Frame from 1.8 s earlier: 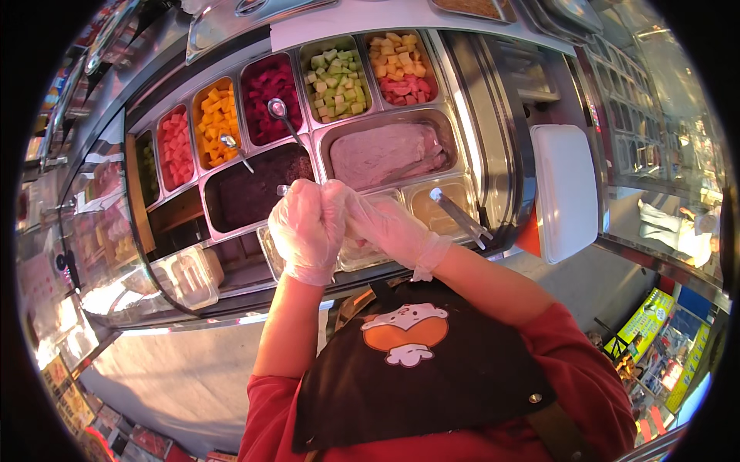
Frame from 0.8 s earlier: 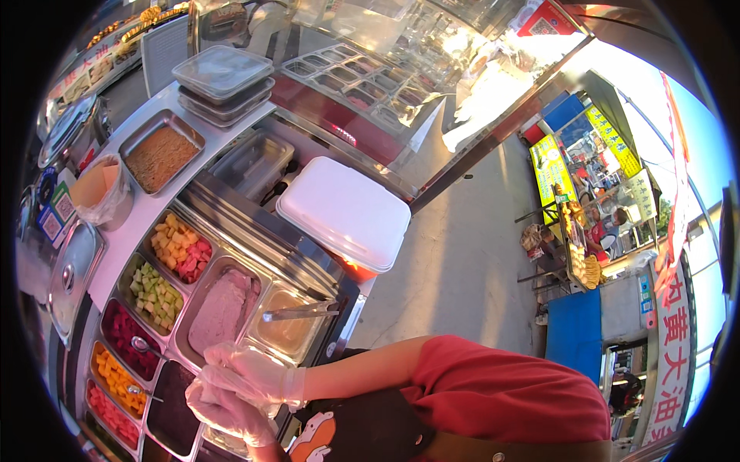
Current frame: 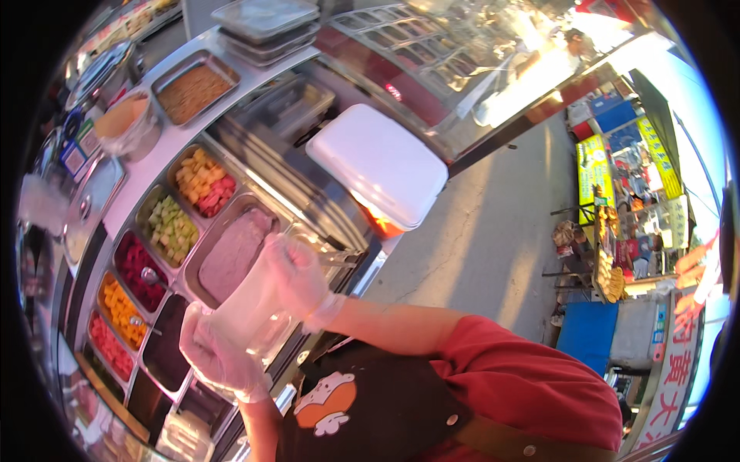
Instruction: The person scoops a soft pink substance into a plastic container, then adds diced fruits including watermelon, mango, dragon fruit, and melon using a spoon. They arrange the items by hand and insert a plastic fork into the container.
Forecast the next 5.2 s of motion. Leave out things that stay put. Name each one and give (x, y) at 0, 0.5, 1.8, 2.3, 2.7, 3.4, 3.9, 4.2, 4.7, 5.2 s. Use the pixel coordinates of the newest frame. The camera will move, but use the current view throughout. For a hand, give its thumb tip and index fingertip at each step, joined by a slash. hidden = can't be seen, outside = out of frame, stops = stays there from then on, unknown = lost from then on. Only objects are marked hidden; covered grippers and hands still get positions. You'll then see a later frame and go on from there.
stretchy white mochi dough: (249, 304) (237, 306) (245, 331) (230, 326) (228, 314) (241, 318) (234, 329) (231, 317) (203, 299) (204, 299)
left hand: (204, 329)/(195, 313) (143, 369)/(160, 351) (190, 333)/(214, 298) (232, 333)/(233, 323) (142, 390)/(152, 372) (217, 322)/(199, 292) (228, 320)/(226, 319) (194, 311)/(210, 315) (112, 373)/(132, 359) (185, 292)/(188, 283)
right hand: (269, 241)/(265, 262) (293, 204)/(282, 233) (220, 308)/(216, 318) (227, 342)/(240, 334) (293, 192)/(292, 210) (240, 273)/(228, 297) (224, 315)/(230, 317) (213, 286)/(242, 301) (281, 174)/(283, 195) (202, 258)/(200, 299)

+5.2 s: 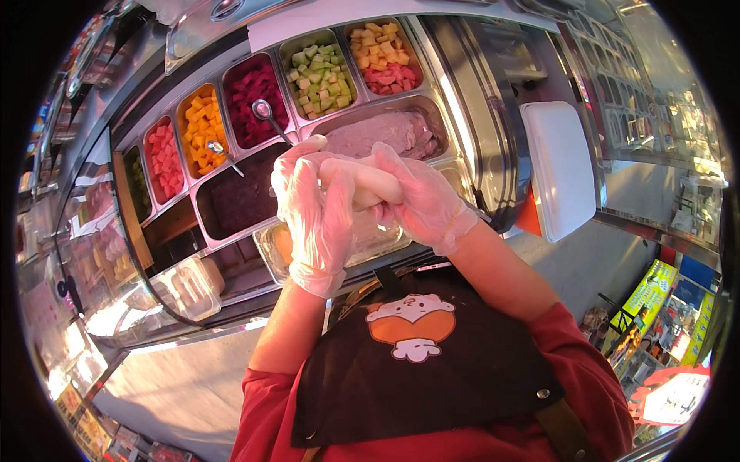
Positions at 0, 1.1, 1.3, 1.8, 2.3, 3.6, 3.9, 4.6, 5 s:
stretchy white mochi dough: (362, 182) (343, 183) (347, 165) (372, 200) (371, 201) (406, 198) (400, 204) (385, 217) (377, 225)
left hand: (356, 165)/(352, 154) (184, 189)/(224, 182) (178, 191)/(204, 186) (345, 166)/(364, 159) (373, 209)/(373, 206) (415, 196)/(333, 107) (436, 179)/(386, 114) (443, 250)/(390, 165) (394, 201)/(373, 165)
right hand: (388, 138)/(346, 176) (449, 128)/(435, 150) (492, 116)/(469, 135) (395, 173)/(374, 185) (375, 179)/(378, 200) (414, 162)/(355, 106) (409, 158)/(386, 82) (369, 169)/(386, 83) (370, 193)/(350, 186)

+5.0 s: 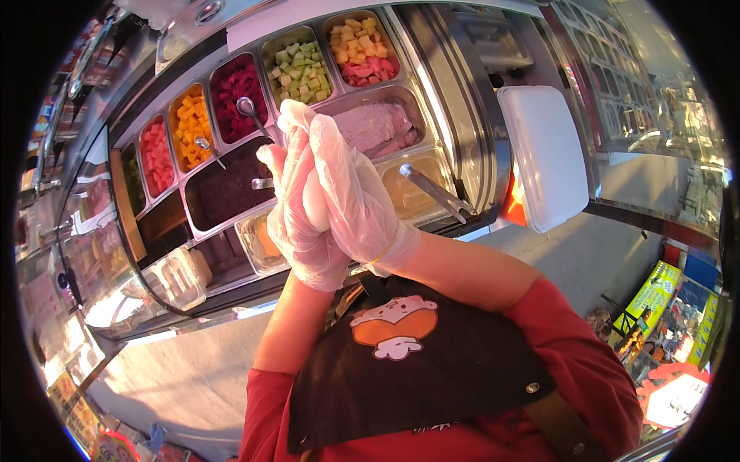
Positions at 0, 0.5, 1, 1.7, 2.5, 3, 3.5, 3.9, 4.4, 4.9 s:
stretchy white mochi dough: (316, 202) (285, 177) (338, 187) (300, 204) (328, 219) (352, 228) (346, 134) (331, 142) (302, 180) (290, 212)
flat metal spatula: (379, 142) (379, 142) (379, 142) hidden hidden (403, 137) (397, 108) (382, 162) (417, 119) (400, 146)
left hand: (341, 181)/(313, 144) (230, 175)/(267, 153) (336, 203)/(334, 176) (285, 223)/(292, 192) (283, 208)/(321, 202) (318, 213)/(337, 211) (316, 124)/(341, 116) (338, 137)/(330, 128) (296, 173)/(306, 181) (276, 205)/(283, 196)
right hand: (297, 168)/(284, 164) (301, 113)/(315, 150) (356, 149)/(336, 174) (380, 154)/(376, 152) (416, 120)/(419, 122) (409, 120)/(412, 119) (425, 107)/(417, 111) (406, 191)/(397, 189) (436, 133)/(435, 133) (412, 165)/(416, 155)

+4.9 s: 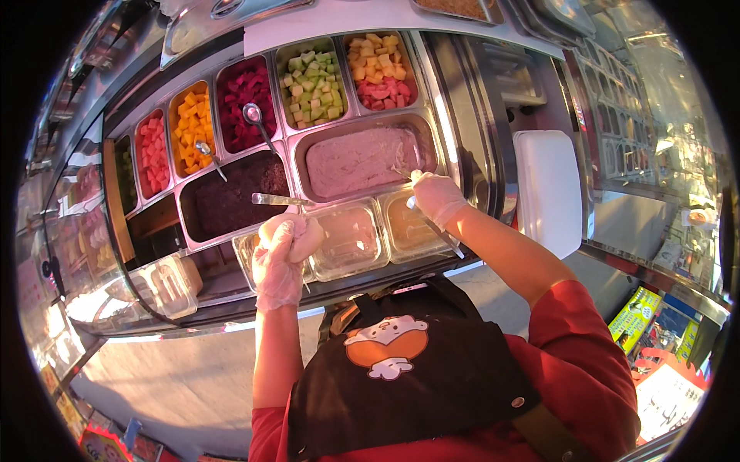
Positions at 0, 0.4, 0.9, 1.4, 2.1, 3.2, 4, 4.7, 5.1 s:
stretchy white mochi dough: (295, 236) (266, 228) (262, 228) (304, 184) (293, 195) (310, 239) (331, 205) (307, 239) (305, 241)
flat metal spatula: (407, 174) (409, 150) (419, 171) (419, 155) (401, 225) (378, 231) (365, 217) (418, 147) (411, 162)
left hand: (282, 228)/(289, 218) (248, 222)/(256, 219) (272, 223)/(265, 217) (256, 192)/(293, 167) (318, 194)/(301, 183) (308, 225)/(322, 222) (285, 198)/(321, 181) (288, 233)/(298, 218) (324, 248)/(306, 229)
right hand: (416, 193)/(421, 184) (426, 159)/(427, 157) (436, 180)/(440, 180) (451, 163)/(438, 165) (429, 257)/(413, 253) (399, 264)/(391, 250) (386, 239)/(375, 221) (429, 161)/(432, 164) (431, 169)/(432, 169)

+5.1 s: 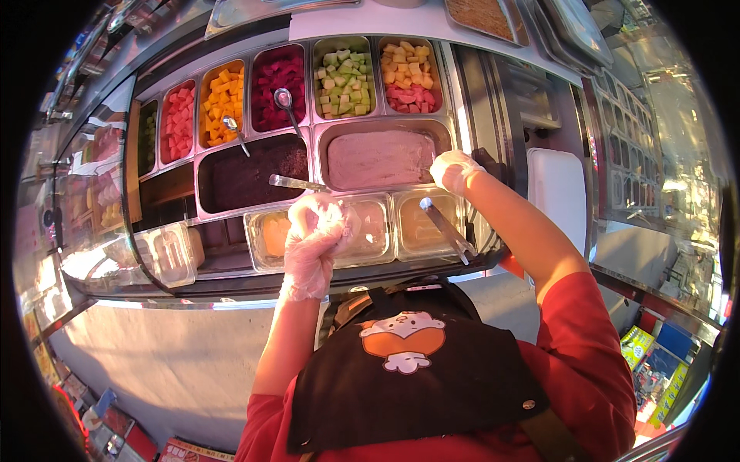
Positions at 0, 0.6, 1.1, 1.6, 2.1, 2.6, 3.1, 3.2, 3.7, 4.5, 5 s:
stretchy white mochi dough: (321, 219) (338, 203) (337, 203) (334, 223) (308, 245) (334, 273) (291, 301) (286, 303) (251, 298) (295, 286) (309, 277)
flat metal spatula: (428, 167) (409, 198) (407, 194) (374, 221) (434, 157) (398, 169) stops
metal tongs: (447, 230) (447, 230) (447, 230) (447, 230) (447, 230) (447, 230) (447, 230) (447, 230) (447, 230) (443, 217) (440, 200)
left hand: (339, 229)/(324, 209) (349, 208)/(356, 188) (347, 191)/(351, 181) (319, 199)/(332, 192) (261, 230)/(291, 216) (303, 253)/(332, 245) (271, 297)/(285, 268) (260, 300)/(275, 273) (209, 298)/(239, 274) (248, 266)/(285, 257) (258, 260)/(298, 245)
right hand: (446, 177)/(447, 177) (438, 229)/(428, 214) (444, 247)/(429, 210) (413, 243)/(394, 235) (430, 160)/(440, 154) (326, 253)/(320, 254) (283, 277)/(280, 278) (283, 276)/(283, 275) (384, 199)/(388, 179) (452, 221)/(458, 214) (447, 200)/(448, 195)

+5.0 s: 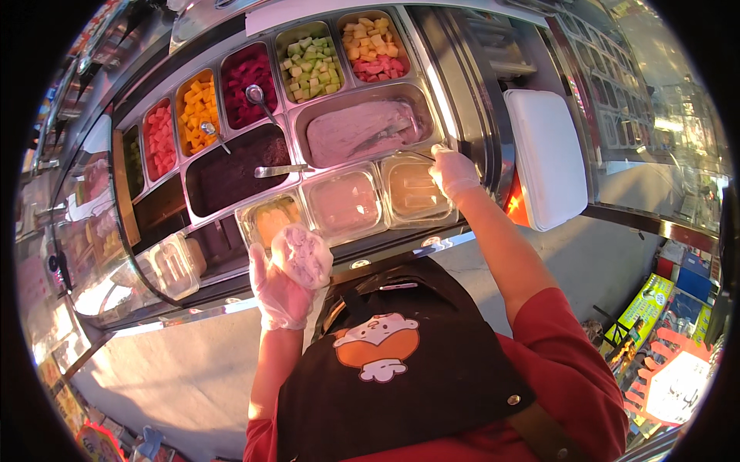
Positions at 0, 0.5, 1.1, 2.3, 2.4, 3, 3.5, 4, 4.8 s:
stretchy white mochi dough: (303, 256) (281, 278) (276, 276) (312, 256) (312, 254) (330, 239) (327, 236) (338, 223) (357, 199)
metal tongs: (425, 158) (417, 126) (355, 167) (344, 204) (344, 204) (344, 204) (344, 204) (344, 204) hidden
clear plastic lid: (416, 187) (412, 188) (338, 204) (343, 188) stops
left hand: (249, 247)/(287, 226) (231, 276)/(261, 253) (226, 271)/(256, 250) (252, 253)/(297, 229) (254, 252)/(297, 228) (270, 234)/(314, 211) (268, 234)/(312, 211) (290, 221)/(326, 199) (311, 177)/(356, 172)
right hand: (436, 161)/(436, 157) (432, 155)/(427, 146) (366, 179)/(373, 173) (416, 177)/(417, 177) (416, 176)/(417, 176) (419, 174)/(419, 175) (399, 179)/(403, 179) (415, 195)/(423, 190) (420, 181)/(429, 185)

